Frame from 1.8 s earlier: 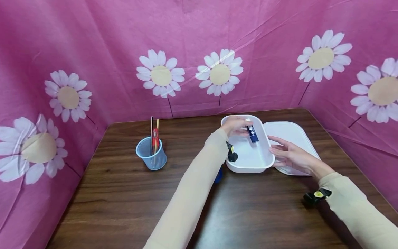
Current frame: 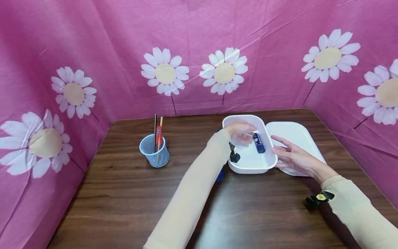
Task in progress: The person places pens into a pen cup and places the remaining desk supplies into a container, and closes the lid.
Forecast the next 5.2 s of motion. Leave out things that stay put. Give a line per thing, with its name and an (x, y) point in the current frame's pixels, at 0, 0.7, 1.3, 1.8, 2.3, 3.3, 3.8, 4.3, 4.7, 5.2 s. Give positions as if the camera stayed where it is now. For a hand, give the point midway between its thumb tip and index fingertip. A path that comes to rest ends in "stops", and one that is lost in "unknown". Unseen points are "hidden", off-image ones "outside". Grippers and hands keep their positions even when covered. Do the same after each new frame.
blue and white glue stick: hidden (211, 141) (211, 141) (202, 141) (202, 140) (202, 141) (215, 139) (227, 128) (235, 123) (245, 121)
left hand: (262, 130) (233, 114) (212, 128) (212, 135) (213, 137) (212, 136) (224, 130) (236, 116) (244, 111) (253, 110)

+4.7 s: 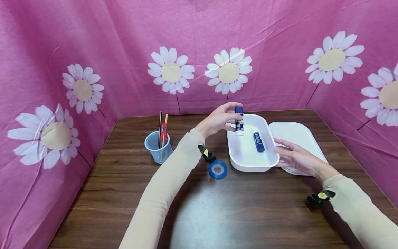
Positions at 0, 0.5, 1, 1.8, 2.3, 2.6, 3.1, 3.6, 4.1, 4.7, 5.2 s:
blue and white glue stick: (239, 120) (249, 119) (249, 127) (252, 136) (252, 139) stops
left hand: (248, 110) (257, 109) (257, 119) (262, 130) (260, 133) (260, 133) (259, 132) (258, 120) (239, 125) (222, 161) (224, 168)

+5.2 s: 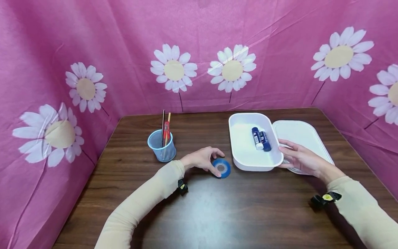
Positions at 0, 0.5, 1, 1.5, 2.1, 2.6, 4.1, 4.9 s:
blue tape roll: (221, 168) (220, 167) (221, 167) (221, 167) (224, 166) (223, 158) (235, 135) (242, 130)
left hand: (227, 167) (228, 168) (227, 168) (224, 165) (226, 164) (224, 155) (236, 131) (240, 127)

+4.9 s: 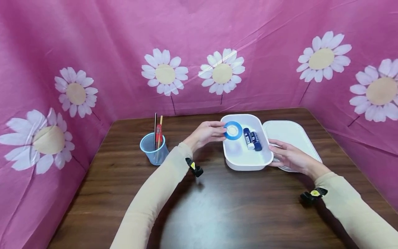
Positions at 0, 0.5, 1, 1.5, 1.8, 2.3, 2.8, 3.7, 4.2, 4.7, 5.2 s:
left hand: (231, 127) (235, 124) (236, 123) (237, 122) (238, 124) (238, 126) (239, 127) (240, 127) (248, 124) (234, 134) (232, 139)

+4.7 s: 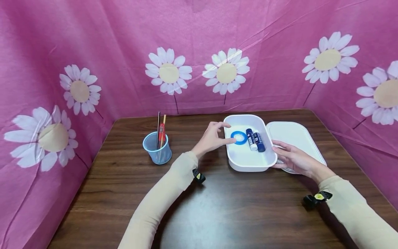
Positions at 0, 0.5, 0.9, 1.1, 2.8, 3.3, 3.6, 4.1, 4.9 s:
white container lid: (295, 147) (295, 147) (295, 147) (295, 147) (295, 144) (291, 142) (291, 141) (291, 138) (297, 133)
right hand: (277, 146) (277, 147) (279, 143) (294, 138) (331, 159) (308, 163) (296, 167) (295, 164) (304, 157)

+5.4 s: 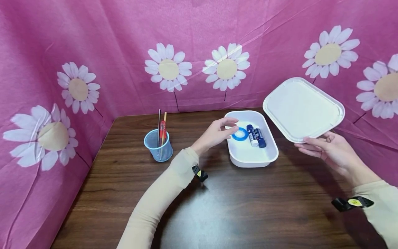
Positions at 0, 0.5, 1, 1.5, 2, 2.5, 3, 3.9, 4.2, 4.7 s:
white container lid: (303, 111) (283, 106) (258, 113) (246, 118) (243, 121) (246, 118) (251, 124) (252, 131) (251, 134) (251, 135)
left hand: (244, 125) (252, 122) (252, 112) (245, 104) (247, 112) (243, 117) (242, 123) (241, 131) (238, 131) (237, 133)
right hand: (311, 137) (294, 134) (276, 143) (269, 144) (270, 142) (278, 130) (283, 124) (280, 137) stops

